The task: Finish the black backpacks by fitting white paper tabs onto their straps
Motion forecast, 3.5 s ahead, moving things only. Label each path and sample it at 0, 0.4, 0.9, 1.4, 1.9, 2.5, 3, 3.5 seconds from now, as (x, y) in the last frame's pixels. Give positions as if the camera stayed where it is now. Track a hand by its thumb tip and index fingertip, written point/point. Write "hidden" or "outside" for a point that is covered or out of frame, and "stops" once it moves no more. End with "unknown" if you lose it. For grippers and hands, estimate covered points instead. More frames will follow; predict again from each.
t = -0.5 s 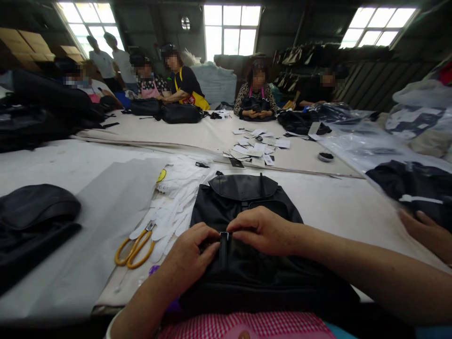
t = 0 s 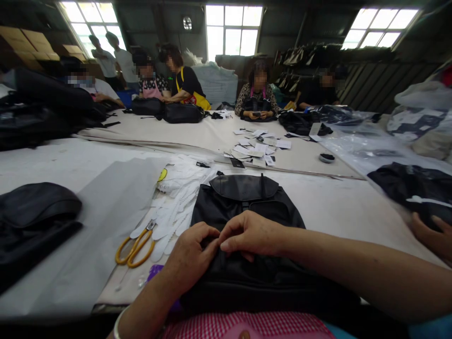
left hand: (220, 239)/(222, 241) (216, 242)/(221, 244) (219, 245)/(223, 244) (219, 242)/(223, 243) (217, 237)/(223, 240) (217, 255)/(232, 254) (219, 255)/(230, 252) (218, 257)/(230, 260)
right hand: (224, 249)/(219, 249) (224, 234)/(222, 230) (224, 227)/(222, 224) (224, 231)/(220, 225) (227, 232)/(220, 229) (237, 228)/(227, 225) (228, 228)/(227, 227) (228, 225)/(230, 225)

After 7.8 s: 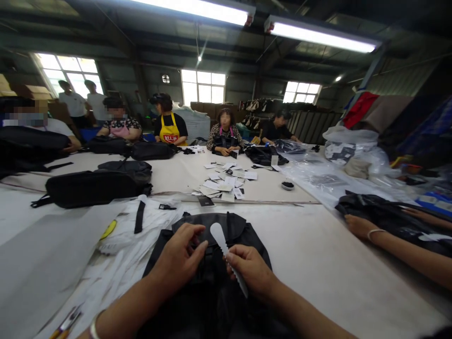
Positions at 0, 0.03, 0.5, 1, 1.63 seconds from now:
black backpack: (210, 278) (210, 278) (212, 298) (202, 259) (200, 237)
white paper tab: (227, 256) (226, 256) (153, 233) hidden hidden
left hand: (206, 242)/(207, 231) (207, 241)/(206, 228) (143, 233)/(139, 231) unknown
right hand: (225, 252)/(225, 261) (224, 254)/(225, 262) (243, 247)/(240, 250) (244, 247)/(239, 243) (236, 282)/(236, 282)

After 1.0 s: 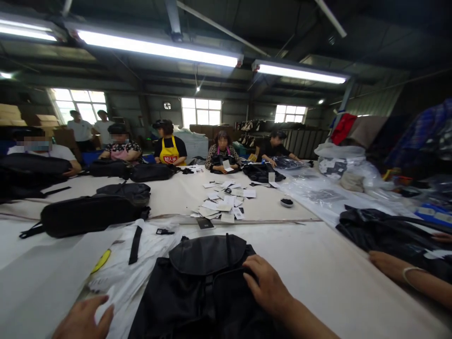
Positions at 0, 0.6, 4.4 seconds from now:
black backpack: (203, 294) (201, 267) hidden
right hand: (247, 277)/(242, 272) (241, 322)/(241, 322) (268, 264)/(267, 265)

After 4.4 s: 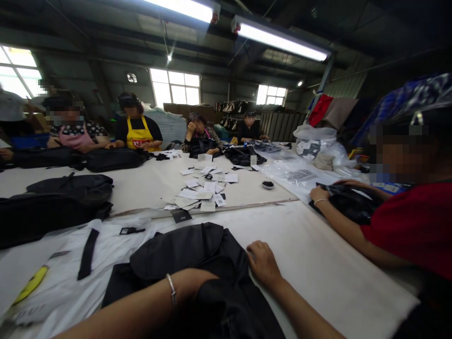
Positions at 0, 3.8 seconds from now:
right hand: (250, 252)/(248, 252) (221, 263)/(229, 215)

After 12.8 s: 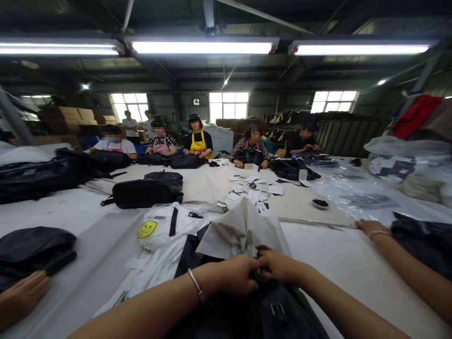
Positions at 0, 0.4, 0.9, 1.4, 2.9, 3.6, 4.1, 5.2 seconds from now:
black backpack: (244, 303) (243, 309) (249, 330) outside (244, 335) outside outside (257, 325)
sheet of white stuffing paper: (242, 235) (235, 246) (239, 252) (250, 249) (283, 252) (266, 268) (256, 249) (266, 267)
right hand: (262, 279)/(259, 280) (263, 275)/(268, 292) (264, 278)/(260, 306) (290, 269)/(289, 272) (281, 290)/(275, 292) (277, 311)/(294, 324) (278, 309)/(279, 288) (281, 309)/(283, 305)

